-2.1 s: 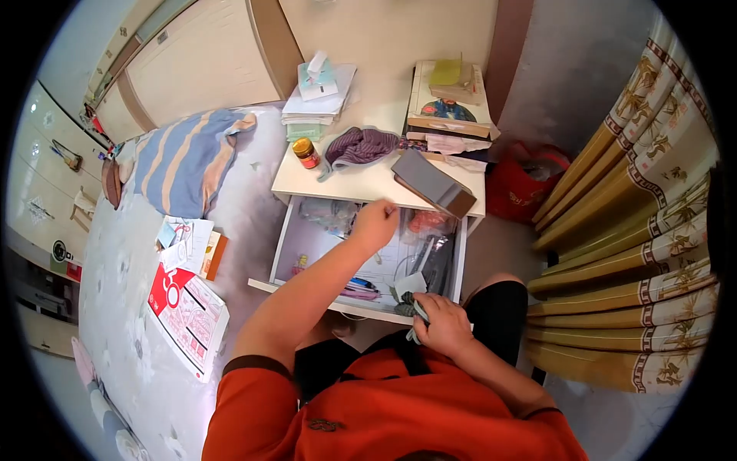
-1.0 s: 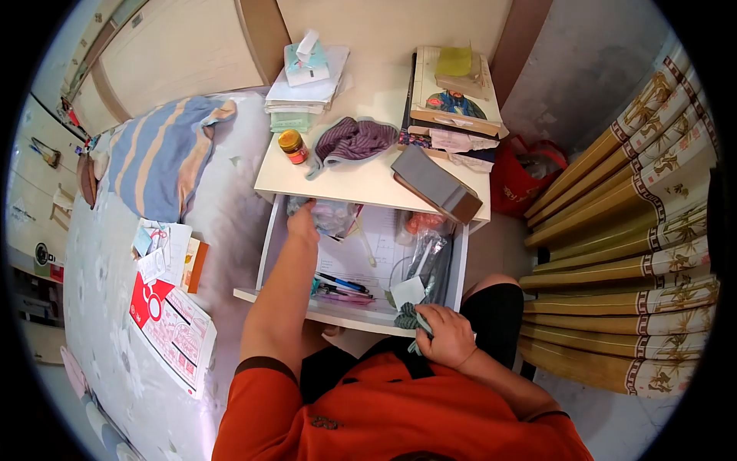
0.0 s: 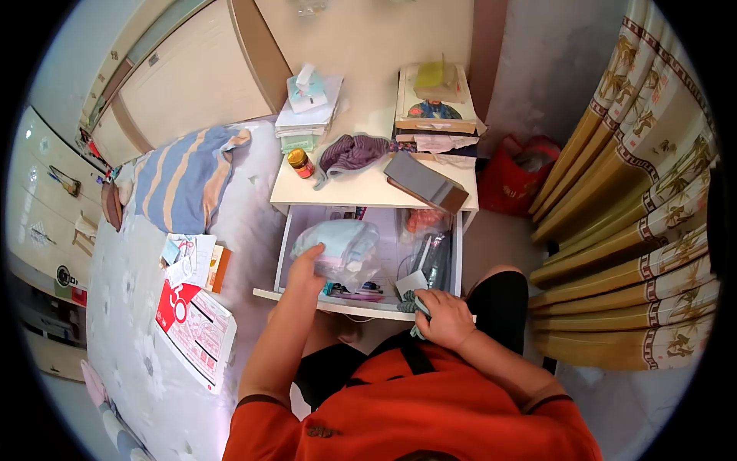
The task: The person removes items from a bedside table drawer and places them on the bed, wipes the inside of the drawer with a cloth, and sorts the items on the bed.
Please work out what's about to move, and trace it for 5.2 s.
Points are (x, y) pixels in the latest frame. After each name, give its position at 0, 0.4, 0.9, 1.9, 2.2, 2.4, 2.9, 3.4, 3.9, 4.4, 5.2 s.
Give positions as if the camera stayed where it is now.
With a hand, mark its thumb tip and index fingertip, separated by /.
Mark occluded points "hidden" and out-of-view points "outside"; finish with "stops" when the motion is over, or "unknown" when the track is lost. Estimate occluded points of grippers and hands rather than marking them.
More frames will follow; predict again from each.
green striped cloth: (412, 305) (413, 305) (412, 303) (411, 304) (412, 303) (414, 305) (394, 263) (264, 270) (354, 339) (300, 247) (481, 255)
plastic bag of blue face masks: (339, 245) (372, 142) (361, 148) stops
white papers with colorful cards: (380, 234) (380, 234) (380, 234) (360, 249) (364, 251) (356, 251) (281, 332) (285, 335) (288, 329) (272, 336) (193, 338)
left hand: (323, 241)/(322, 237) (341, 146)/(342, 152) (331, 231)/(317, 232) (341, 223)/(334, 224) (344, 222)/(342, 221) (327, 223)/(326, 223) (259, 332)/(261, 321) (270, 347)/(267, 337) (269, 347)/(267, 336) (252, 357)/(248, 345) (162, 336)/(155, 333)
right hand: (420, 312)/(420, 293) (420, 312)/(420, 293) (418, 312)/(418, 292) (419, 311)/(418, 293) (420, 311)/(419, 293) (419, 312)/(419, 293) (402, 274)/(392, 251) (281, 292)/(262, 285) (376, 343)/(358, 342) (312, 255)/(299, 249) (489, 253)/(486, 232)

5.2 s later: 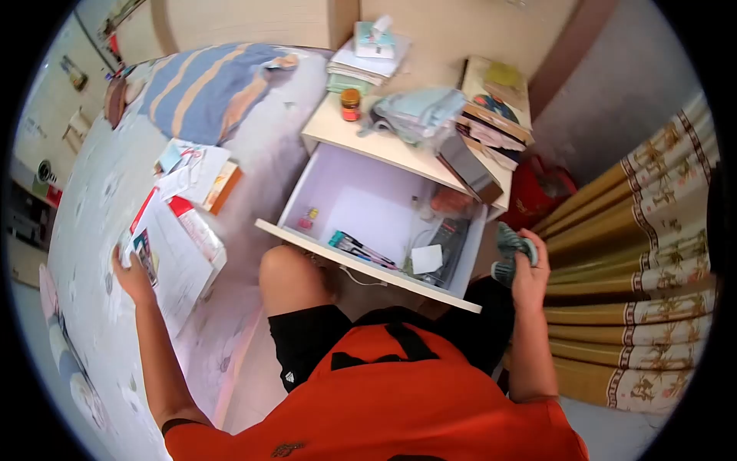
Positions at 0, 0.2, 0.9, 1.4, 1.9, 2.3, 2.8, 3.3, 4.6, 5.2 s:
green striped cloth: (511, 251) (490, 254) (476, 251) (476, 252) (492, 255) (457, 248) (439, 234) (446, 239) (392, 248) (474, 263)
clear bag of remote controls: (447, 244) (447, 244) (447, 244) (450, 251) (458, 241) (437, 248) (425, 289) (413, 257) (376, 262) (153, 237)
left hand: (135, 252)/(128, 247) (289, 218)/(292, 205) (429, 241)/(415, 226) (445, 241)/(436, 242) (437, 222)/(437, 226) (439, 234)/(444, 236) (425, 277)/(440, 282) (407, 258)/(427, 250) (363, 275)/(388, 262) (154, 231)/(156, 232)
right hand: (518, 252)/(522, 232) (493, 259)/(495, 243) (474, 261)/(480, 248) (475, 262)/(479, 249) (501, 251)/(499, 236) (450, 265)/(458, 245) (439, 262)/(434, 237) (454, 233)/(436, 225) (403, 266)/(398, 242) (493, 251)/(483, 239)

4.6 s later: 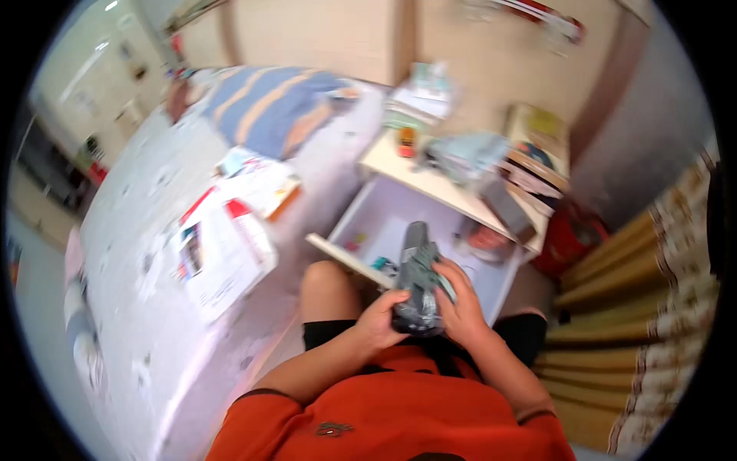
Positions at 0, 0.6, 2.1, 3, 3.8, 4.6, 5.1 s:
green striped cloth: (432, 271) (502, 296) (484, 292) (532, 276) hidden (454, 323) (459, 319)
clear bag of remote controls: (416, 282) (210, 229) (201, 243) stops
orange bundle in plastic bag: (486, 240) (486, 240) (482, 247) (459, 258) (436, 275) (344, 237) (211, 219)
left hand: (403, 292)/(426, 284) (211, 225)/(212, 226) (482, 226)/(476, 229) (447, 263)/(436, 253) (406, 288)/(427, 280) (328, 257)/(339, 244) (206, 221)/(211, 221)
right hand: (439, 288)/(437, 266) (520, 285)/(512, 275) (485, 296)/(488, 284) (536, 281)/(538, 266) (471, 274)/(466, 254) (482, 311)/(472, 303) (489, 304)/(479, 296)

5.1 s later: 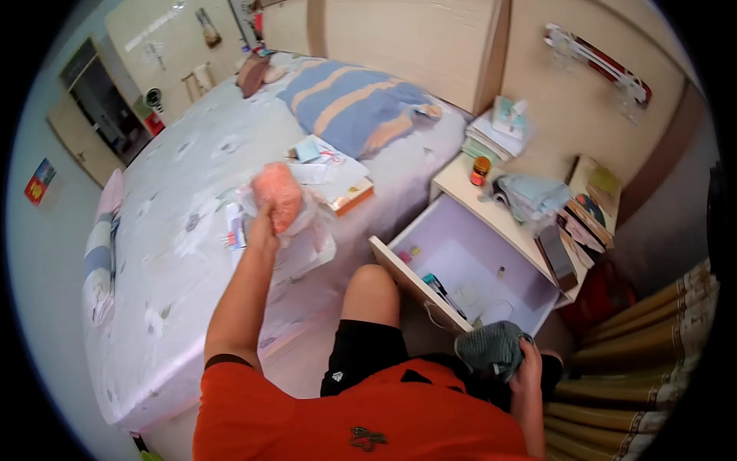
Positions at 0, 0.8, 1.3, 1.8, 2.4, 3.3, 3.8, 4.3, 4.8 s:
green striped cloth: (492, 348) (495, 353) (495, 350) (497, 349) (498, 349) (520, 338) (510, 329) (493, 351) (516, 357)
bunch of pens: (449, 300) (449, 300) (452, 315) (450, 311) (472, 281) (492, 283) (482, 306) (404, 278) (206, 273)
small white paper note: hidden (464, 294) (464, 294) (464, 294) (479, 293) (507, 289) (504, 309) (436, 270) (218, 260)
left hand: (272, 199)/(275, 200) (423, 248)/(430, 239) (444, 308)/(449, 303) (450, 314)/(447, 308) (470, 292)/(476, 287) (509, 281)/(504, 280) (501, 306)/(495, 303) (423, 268)/(415, 267) (211, 258)/(209, 264)
right hand: (523, 339)/(515, 330) (508, 347)/(516, 335) (505, 353)/(515, 338) (506, 352)/(515, 337) (507, 351)/(517, 337) (532, 328)/(543, 313) (540, 301)/(536, 296) (543, 320)/(528, 311) (553, 334)/(539, 328)

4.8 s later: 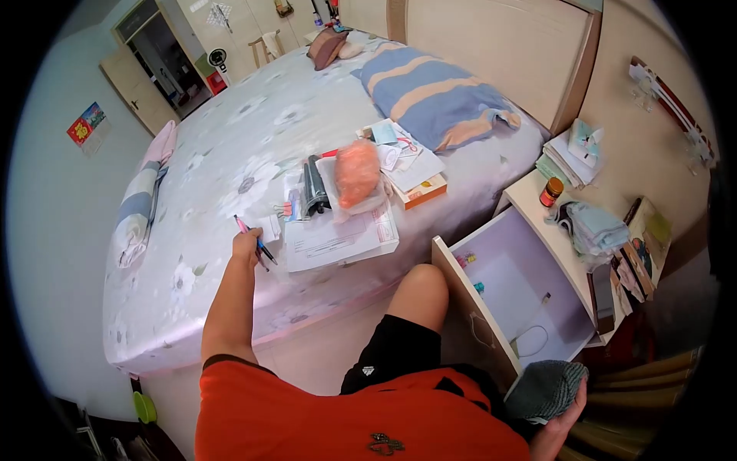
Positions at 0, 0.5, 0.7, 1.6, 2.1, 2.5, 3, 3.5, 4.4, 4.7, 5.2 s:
green striped cloth: (546, 390) (563, 396) (618, 411) (547, 388) (546, 386) (547, 387) (546, 387) (541, 389) (542, 388) (577, 360) (515, 278)
teal binder clip: (479, 287) (479, 287) (479, 287) (479, 287) (466, 291) (467, 287) (468, 282) (504, 267) (331, 227) (280, 214) (280, 214)
pink and yellow binder clips: (465, 259) (465, 259) (465, 259) (460, 272) hidden hidden hidden (493, 274) (323, 237) (276, 225) (276, 225)
left hand: (261, 226)/(259, 231) (247, 214)/(232, 209) (320, 207)/(320, 196) (470, 269)/(472, 267) (470, 293)/(467, 274) (464, 286)/(464, 273) (464, 280)/(465, 276) (500, 273)/(495, 272) (281, 211)/(270, 197) (444, 236)/(450, 222) (463, 234)/(465, 230)
right hand: (584, 374)/(574, 365) (607, 390)/(601, 374) (643, 426)/(653, 384) (550, 381)/(563, 371) (549, 379)/(562, 369) (550, 379)/(562, 370) (549, 379)/(561, 370) (548, 380)/(558, 371) (550, 379)/(559, 368) (591, 340)/(596, 329) (498, 278)/(509, 265)

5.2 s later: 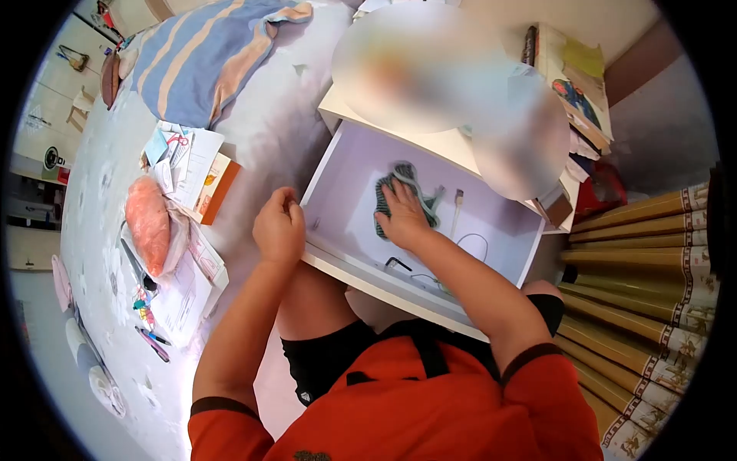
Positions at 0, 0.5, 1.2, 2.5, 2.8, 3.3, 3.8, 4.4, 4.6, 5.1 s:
green striped cloth: (403, 199) (360, 185) (354, 208) (425, 251) (459, 291) (459, 232) (370, 199) (395, 181) (405, 232) (499, 229)
pale green USB stick lamp: (455, 214) (455, 214) (455, 214) (415, 190) (407, 176) (407, 176) (350, 172) (341, 195) stops
green leaf-shaped tag with cord: hidden hidden hidden (381, 222) (385, 217) (385, 217) (324, 209) (349, 176) stops
right hand: (380, 213)/(386, 186) (355, 209)/(346, 193) (350, 235)/(336, 218) (413, 235)/(411, 218) (434, 277)/(437, 275) (459, 208)/(460, 201) (392, 198)/(383, 177) (382, 201)/(382, 172) (405, 240)/(391, 220) (496, 242)/(495, 227)

